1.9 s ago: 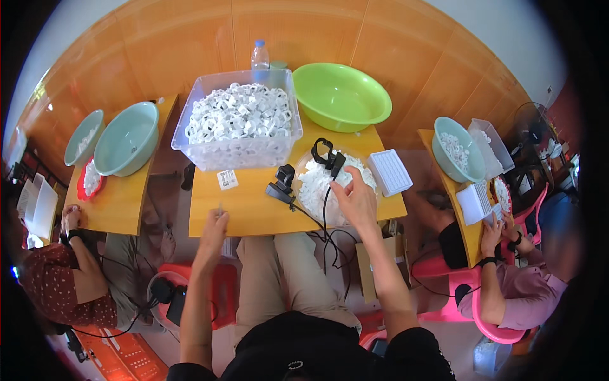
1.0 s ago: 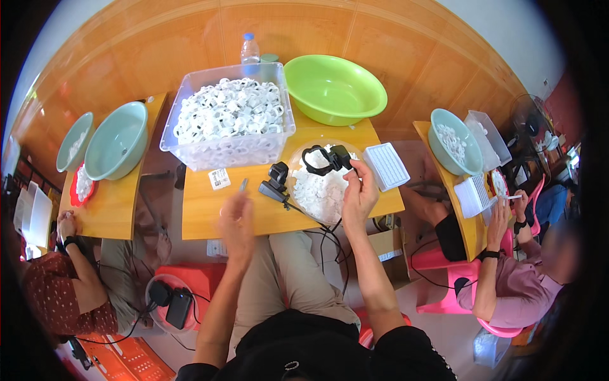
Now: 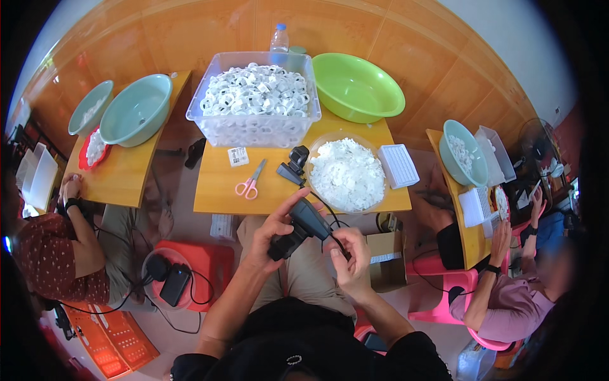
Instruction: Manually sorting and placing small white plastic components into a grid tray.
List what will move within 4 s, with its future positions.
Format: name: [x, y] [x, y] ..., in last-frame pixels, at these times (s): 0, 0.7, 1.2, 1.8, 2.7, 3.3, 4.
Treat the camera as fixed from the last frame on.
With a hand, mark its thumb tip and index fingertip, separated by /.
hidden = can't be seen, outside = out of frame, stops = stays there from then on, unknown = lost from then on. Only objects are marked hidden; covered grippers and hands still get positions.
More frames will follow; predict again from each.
black wrist camera with strap: [300, 229] [328, 222] [327, 225] [299, 227] [276, 246] [258, 253] [241, 269]
left hand: [289, 231]/[306, 190] [314, 247]/[307, 212] [309, 244]/[307, 220] [278, 232]/[264, 209] [267, 236]/[252, 202] [257, 227]/[207, 179] [232, 167]/[241, 162]
right hand: [330, 249]/[336, 233] [334, 229]/[347, 208] [327, 236]/[348, 210] [309, 233]/[306, 231] [274, 262]/[288, 248] [254, 273]/[266, 257] [238, 290]/[252, 268]

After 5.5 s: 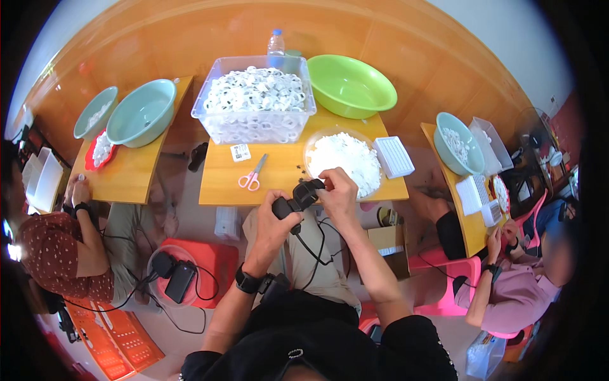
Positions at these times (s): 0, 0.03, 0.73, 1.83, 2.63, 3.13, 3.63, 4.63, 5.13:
black wrist camera with strap: [296, 200] [297, 202] [338, 218] [368, 208] [362, 204] [358, 237] hidden hidden hidden
left hand: [300, 214]/[288, 195] [300, 214]/[289, 196] [333, 235]/[335, 209] [360, 226]/[363, 196] [354, 228]/[360, 200] [340, 234]/[338, 209] [335, 278]/[353, 267] [323, 283]/[334, 279] [314, 273]/[324, 267]
right hand: [314, 188]/[316, 180] [318, 187]/[322, 180] [348, 206]/[333, 205] [417, 166]/[404, 133] [362, 99]/[344, 100] [345, 141]/[334, 142] [241, 269]/[237, 267] [231, 303]/[230, 305] [219, 281]/[216, 285]

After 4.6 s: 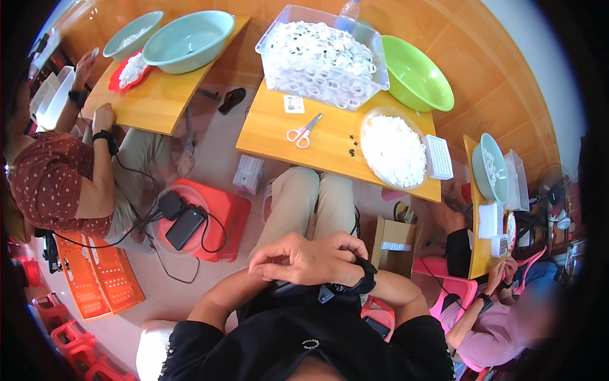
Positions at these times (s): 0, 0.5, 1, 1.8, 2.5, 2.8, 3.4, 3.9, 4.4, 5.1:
pink-handled scissors: [304, 132] [304, 132] [294, 135] [257, 223] [255, 201] [260, 187] [259, 195] [261, 196] [260, 192] [272, 175]
left hand: [354, 265]/[360, 263] [348, 253]/[356, 249] [264, 203]/[270, 202] [242, 200]/[249, 201] [249, 182]/[256, 182] [261, 189]/[243, 182] [262, 196]/[244, 180] [259, 197]/[243, 182] [256, 197]/[247, 186] [259, 192]/[242, 174]
right hand: [257, 271]/[254, 273] [249, 244]/[243, 247] [297, 125]/[314, 114] [254, 220]/[255, 212] [253, 210]/[249, 214] [255, 189]/[255, 194] [254, 194]/[256, 201] [257, 197]/[257, 203] [254, 192]/[252, 199] [270, 181]/[280, 187]

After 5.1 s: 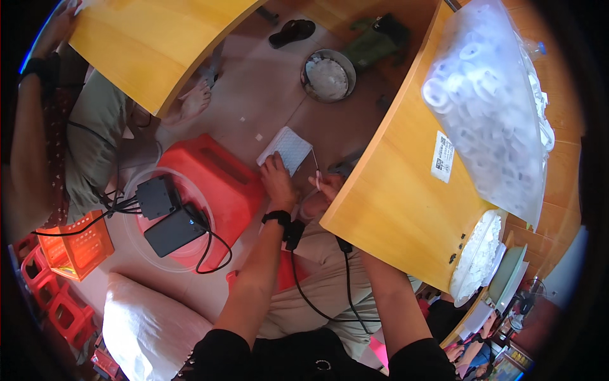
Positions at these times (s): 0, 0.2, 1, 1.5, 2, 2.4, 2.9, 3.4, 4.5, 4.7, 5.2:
pink-handled scissors: [317, 171] [305, 172] [301, 180] [305, 182] [301, 185] [303, 184] [302, 181] [299, 179] [294, 246] [301, 301] [372, 370]
left hand: [290, 181]/[276, 151] [286, 174]/[275, 157] [280, 166]/[279, 163] [285, 170]/[280, 163] [282, 172]/[275, 165] [284, 171]/[278, 164] [284, 174]/[280, 165] [282, 175]/[279, 166] [300, 242]/[308, 221] [306, 329]/[322, 315] [387, 378]/[375, 371]
right hand: [312, 181]/[320, 191] [301, 181]/[310, 190] [304, 185]/[306, 193] [310, 192]/[315, 187] [300, 196]/[310, 197] [304, 192]/[311, 191] [301, 190]/[306, 192] [300, 182]/[306, 185] [292, 268]/[311, 263] [298, 321]/[305, 312] [374, 378]/[359, 373]

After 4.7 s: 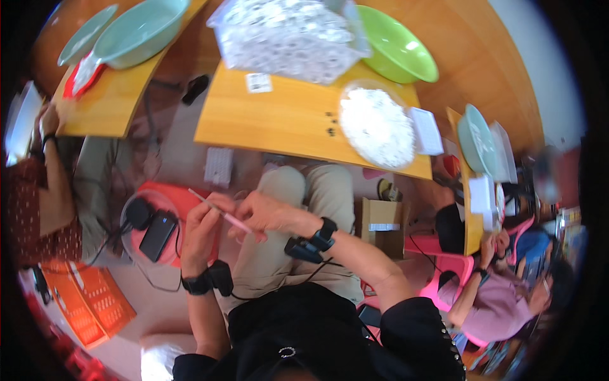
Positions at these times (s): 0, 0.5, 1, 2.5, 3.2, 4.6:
pink-handled scissors: [226, 215] [306, 246] [422, 193] hidden hidden hidden
left hand: [218, 215]/[232, 208] [305, 232]/[305, 242] [330, 201]/[333, 186] [240, 180]/[242, 183] [219, 178]/[217, 180] [220, 173]/[217, 177]
right hand: [230, 232]/[241, 232] [322, 260]/[305, 261] [425, 201]/[427, 203] [243, 158]/[241, 150] [227, 163]/[228, 161] [229, 161]/[228, 157]

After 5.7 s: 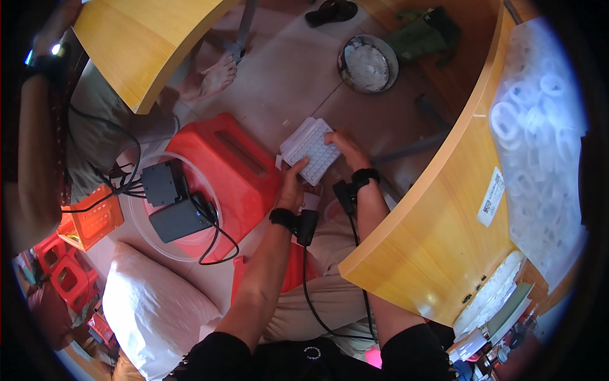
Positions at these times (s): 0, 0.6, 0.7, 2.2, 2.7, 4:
stack of white grid trays: [310, 150] [312, 151] [310, 152] [324, 198] [281, 274] [493, 255]
left hand: [306, 159]/[307, 153] [301, 163]/[304, 154] [302, 163]/[304, 154] [310, 199]/[319, 190] [258, 289]/[271, 259] [455, 268]/[517, 223]
right hand: [327, 140]/[326, 139] [325, 139]/[326, 130] [327, 139]/[327, 130] [345, 161]/[338, 158] [307, 269]/[297, 250] [469, 278]/[515, 261]

